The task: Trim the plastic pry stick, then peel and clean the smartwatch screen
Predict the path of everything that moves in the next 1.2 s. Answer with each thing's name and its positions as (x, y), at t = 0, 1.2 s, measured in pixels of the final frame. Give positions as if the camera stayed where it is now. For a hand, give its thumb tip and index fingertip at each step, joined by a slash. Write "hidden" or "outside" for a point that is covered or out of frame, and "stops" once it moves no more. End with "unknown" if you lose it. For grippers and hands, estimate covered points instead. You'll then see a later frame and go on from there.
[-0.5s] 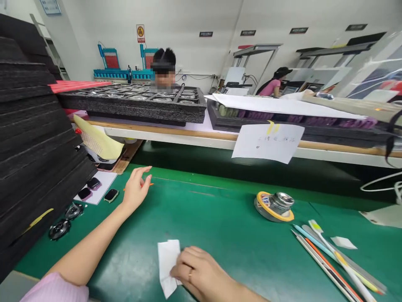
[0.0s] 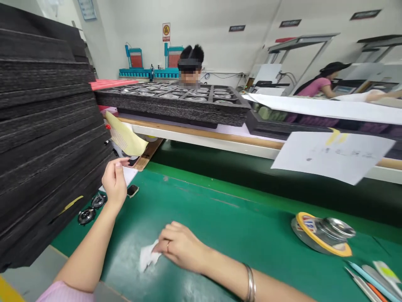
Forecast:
white cleaning wipe: (149, 256) (160, 195)
rectangular smartwatch with pale green case: (133, 190) (101, 179)
left hand: (117, 162)/(127, 159) (110, 179)/(107, 176)
right hand: (159, 236)/(161, 236) (166, 192)/(164, 196)

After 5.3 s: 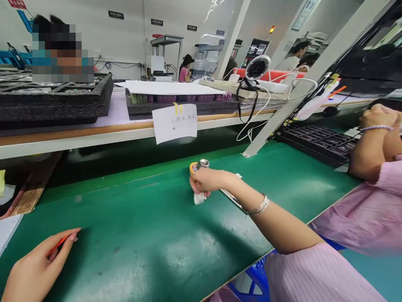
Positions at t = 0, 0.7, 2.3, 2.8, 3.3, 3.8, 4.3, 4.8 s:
white cleaning wipe: (200, 197) (212, 204) hidden hidden (208, 193) stops
orange plastic pry stick: (60, 243) (75, 267) hidden hidden (169, 219) (153, 219) (168, 202) (160, 216)
round black smartwatch: hidden hidden hidden hidden (71, 200) (118, 220) (141, 208) (135, 229)
clear round screen film: hidden hidden hidden hidden hidden (124, 217) (146, 207) (139, 227)
left hand: (71, 238)/(75, 232) (85, 256)/(96, 251) outside/(13, 132) outside (57, 174)/(80, 184) (103, 214)/(130, 203) (118, 216)/(135, 193) (124, 200)/(151, 218)
right hand: (188, 176)/(191, 173) (209, 193)/(205, 198) unknown

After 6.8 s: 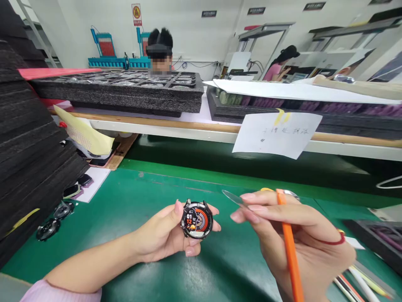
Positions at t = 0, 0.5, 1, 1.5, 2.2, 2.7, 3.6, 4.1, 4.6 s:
white cleaning wipe: (296, 236) (296, 236) (296, 236) (300, 232) (299, 199) (301, 202) (302, 199) (290, 194) (235, 224)
orange plastic pry stick: (289, 247) (286, 236) (246, 244) (330, 256) (314, 211) (350, 221) (342, 211) (314, 194) (264, 234)
round black smartwatch: (197, 220) (196, 218) (203, 227) (190, 245) (191, 243) (191, 242) (191, 241) (191, 240) (193, 244)
clear round screen film: (234, 199) (239, 184) (229, 213) (233, 215) stops
left hand: (184, 198)/(217, 212) (185, 195)/(216, 209) (194, 205)/(221, 218) (192, 257)/(198, 231) (188, 250)/(198, 233) (188, 250)/(198, 234) (189, 250)/(198, 232) (188, 249)/(198, 231) (191, 263)/(197, 238)
right hand: (239, 208)/(248, 213) (241, 195)/(247, 196) (232, 220)/(229, 216) (307, 219)/(309, 221) (292, 188)/(296, 192) (316, 200)/(295, 212) (309, 189)/(303, 187) (289, 190)/(293, 193) (237, 222)/(236, 221)

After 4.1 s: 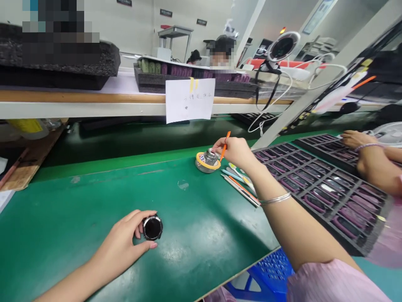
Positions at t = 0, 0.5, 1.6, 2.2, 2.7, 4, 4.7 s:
white cleaning wipe: (214, 152) (178, 192) (160, 232) (172, 232) (150, 237) (210, 181) (210, 181)
orange plastic pry stick: (225, 147) (203, 186) (170, 218) (182, 219) (168, 232) (193, 193) (175, 226)
clear round screen film: (183, 185) (183, 185) (183, 185) (183, 185) (183, 185) (184, 188) (155, 227)
left hand: (151, 238)/(157, 215) (157, 250)/(158, 221) (159, 247)/(158, 228) (161, 247)/(159, 224) (161, 245)/(159, 227) (160, 246)/(158, 222) (161, 248)/(157, 224)
right hand: (213, 150)/(215, 151) (185, 187)/(183, 187) (155, 217)/(158, 222) (165, 216)/(169, 221) (151, 242)/(150, 243) (184, 190)/(179, 187) (156, 227)/(154, 227)

